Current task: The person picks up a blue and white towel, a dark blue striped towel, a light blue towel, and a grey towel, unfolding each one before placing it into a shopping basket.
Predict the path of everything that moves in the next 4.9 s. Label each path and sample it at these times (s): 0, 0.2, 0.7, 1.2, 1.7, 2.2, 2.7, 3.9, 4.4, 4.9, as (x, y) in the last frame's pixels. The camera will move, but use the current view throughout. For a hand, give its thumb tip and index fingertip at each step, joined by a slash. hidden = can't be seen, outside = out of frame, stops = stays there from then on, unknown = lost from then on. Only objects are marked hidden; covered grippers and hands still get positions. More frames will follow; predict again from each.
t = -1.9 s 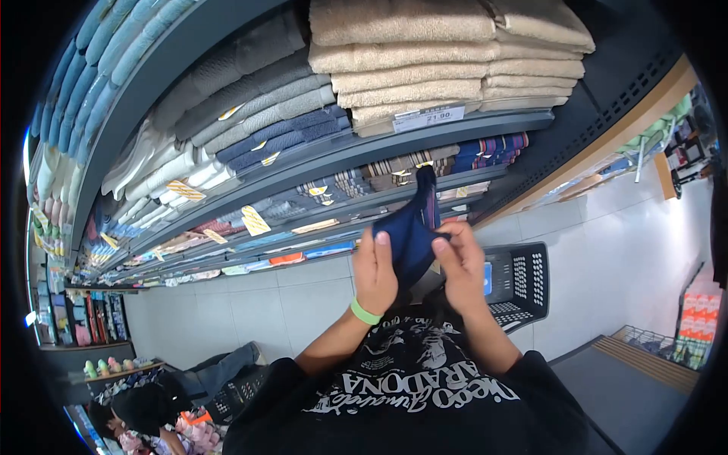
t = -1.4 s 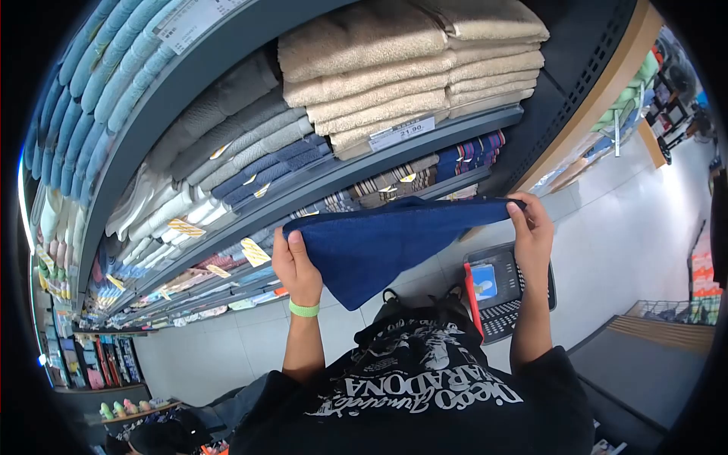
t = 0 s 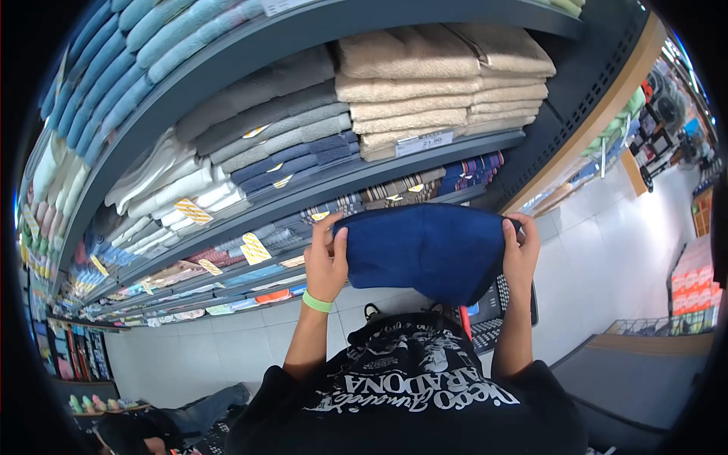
dark blue striped towel: (423, 250) (420, 256) (428, 247) (426, 254) (433, 247) (409, 252) (420, 240) (411, 242) (417, 252) (416, 259)
left hand: (343, 232)/(340, 217) (349, 235)/(356, 221) (374, 234)/(389, 224) (385, 239)/(398, 229) (385, 244)/(396, 230) (391, 242)/(385, 224) (410, 254)/(408, 236) (400, 255)/(401, 227) (404, 253)/(406, 226) (407, 254)/(410, 229)
right hand: (509, 221)/(510, 217) (500, 224)/(503, 218) (482, 222)/(486, 213) (462, 229)/(467, 219) (468, 227)/(477, 220) (428, 251)/(438, 235) (421, 256)/(426, 238) (414, 254)/(411, 239) (419, 253)/(423, 241) (422, 260)/(416, 246)

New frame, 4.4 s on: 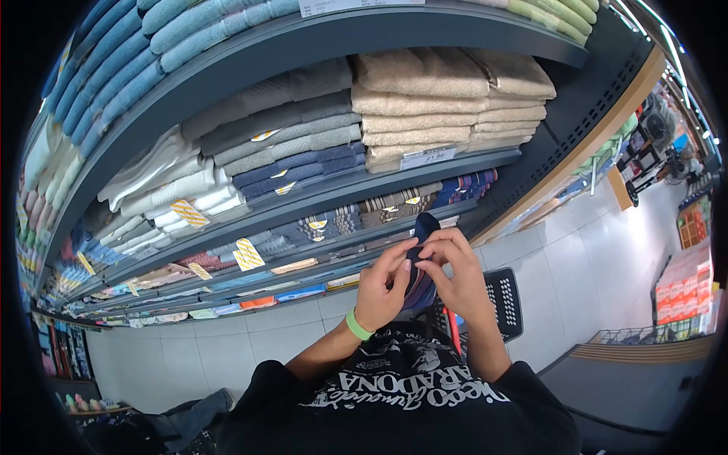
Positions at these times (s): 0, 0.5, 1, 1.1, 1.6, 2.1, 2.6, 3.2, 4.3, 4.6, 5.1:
dark blue striped towel: (420, 264) (419, 271) (421, 282) (419, 284) (424, 262) (414, 286) (418, 290) (428, 290) (419, 273) (421, 278) (419, 292)
left hand: (406, 264)/(409, 239) (410, 266)/(413, 241) (415, 263)/(420, 250) (413, 262)/(417, 254) (413, 265)/(416, 253) (415, 275)/(415, 256) (415, 287)/(417, 270) (406, 303)/(423, 277) (388, 255)/(404, 255) (388, 261)/(405, 253) (403, 282)/(409, 265)
right hand: (422, 265)/(427, 254) (425, 271)/(420, 259) (430, 273)/(428, 259) (431, 272)/(430, 258) (427, 273)/(430, 258) (427, 272)/(434, 254) (425, 279)/(437, 264) (466, 245)/(456, 252) (455, 260)/(446, 253) (458, 255)/(450, 250) (453, 258)/(445, 255)

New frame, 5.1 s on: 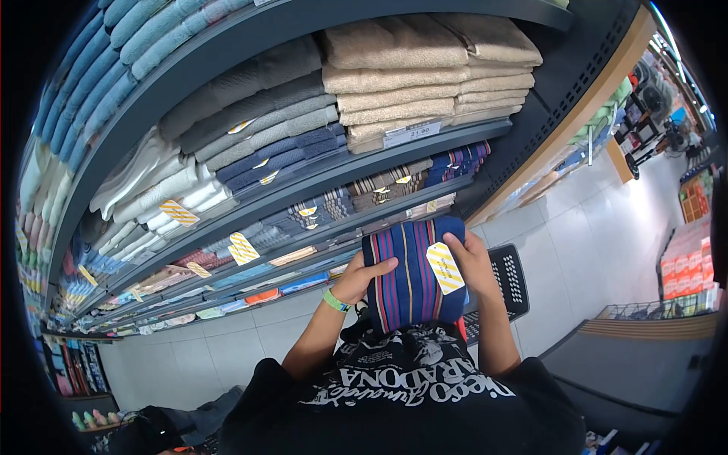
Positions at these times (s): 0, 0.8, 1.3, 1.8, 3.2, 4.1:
dark blue striped towel: (414, 273) (407, 268) (396, 258) (395, 258) (413, 277) (391, 273)
left hand: (396, 264)/(402, 246) (380, 249)/(380, 235) (370, 242)/(367, 229) (378, 248)/(378, 233) (357, 226)/(381, 223) (389, 272)/(405, 256)
right hand: (447, 236)/(439, 233) (445, 245)/(435, 243) (431, 263)/(428, 254) (440, 249)/(433, 244) (445, 234)/(442, 223) (442, 307)/(416, 303)

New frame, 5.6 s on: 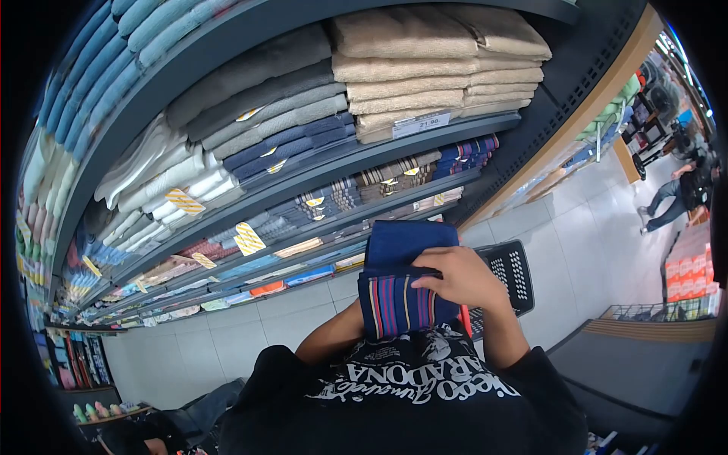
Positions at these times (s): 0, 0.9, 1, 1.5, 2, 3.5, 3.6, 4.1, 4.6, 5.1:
dark blue striped towel: (407, 282) (408, 269) (408, 269) (399, 267) (390, 265) (496, 291) (488, 290) (477, 283) stops
left hand: (391, 253)/(421, 251) (375, 246)/(407, 246) (379, 244)/(412, 243) (367, 243)/(401, 240) (351, 241)/(385, 237) (480, 286)/(470, 275) (472, 284)/(466, 272) (462, 277)/(463, 269) (455, 278)/(462, 272) (457, 277)/(458, 271)
right hand: (419, 285)/(419, 269) (426, 242)/(433, 222) (424, 241)/(430, 221) (415, 231)/(422, 201) (419, 237)/(416, 230) (491, 305)/(485, 304) (483, 304)/(479, 304) (467, 296)/(467, 302) (455, 294)/(454, 304) (461, 287)/(462, 290)

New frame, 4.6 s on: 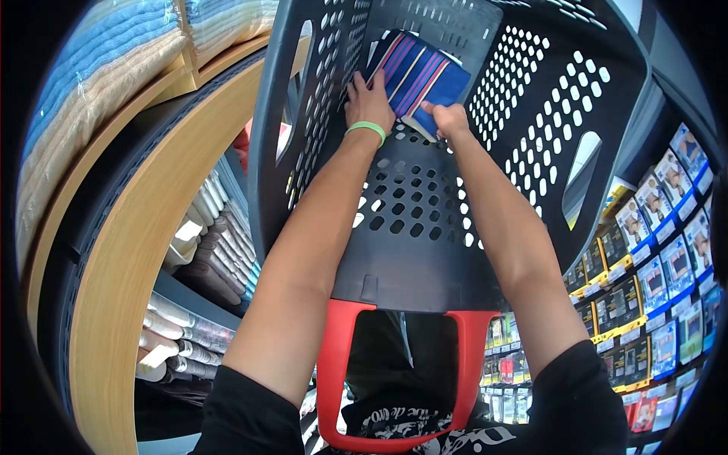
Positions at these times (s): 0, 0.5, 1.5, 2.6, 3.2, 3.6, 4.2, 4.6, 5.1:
dark blue striped towel: (417, 77) (410, 81) (410, 79) (399, 100) stops
black shopping basket with red handle: (432, 148) (432, 148) (432, 148) (432, 148) (432, 148) (432, 148) (391, 386) outside outside
left hand: (383, 102)/(376, 75) (382, 98)/(369, 83) (389, 125)/(390, 92) (371, 218)/(364, 202) (293, 348)/(300, 334) (341, 357)/(346, 352) (341, 357)/(345, 350) (348, 344)/(352, 337) (292, 411)/(284, 407)
right hand: (424, 106)/(447, 108) (415, 107)/(424, 94) (444, 122)/(440, 110) (471, 189)/(464, 182) (481, 397)/(464, 384) outside/(378, 443) (324, 454)/(341, 447) (331, 454)/(352, 441) outside

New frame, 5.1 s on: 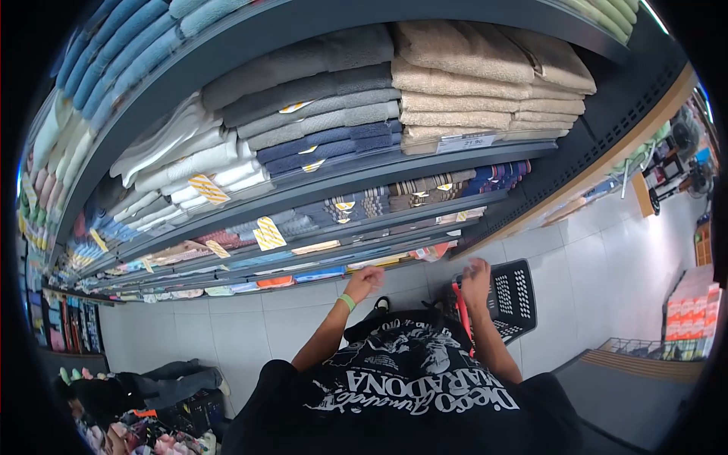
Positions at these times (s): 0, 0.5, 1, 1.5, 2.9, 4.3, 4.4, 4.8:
grey-blue striped towel: (354, 197) (354, 197) (351, 198) (351, 198) (447, 278) (467, 293) (470, 290) (468, 277)
left hand: (375, 278)/(382, 272) (347, 224)/(352, 210) (346, 223)/(358, 212) (334, 215)/(356, 203) (454, 256)/(446, 217) (449, 277)/(435, 249) (451, 280)/(443, 261) (445, 268)/(436, 237)
right hand: (466, 269)/(472, 260) (369, 213)/(371, 187) (365, 193)/(366, 189) (366, 193)/(366, 187) (464, 264)/(446, 251) (495, 300)/(485, 276) (500, 299)/(489, 274) (484, 283)/(487, 263)

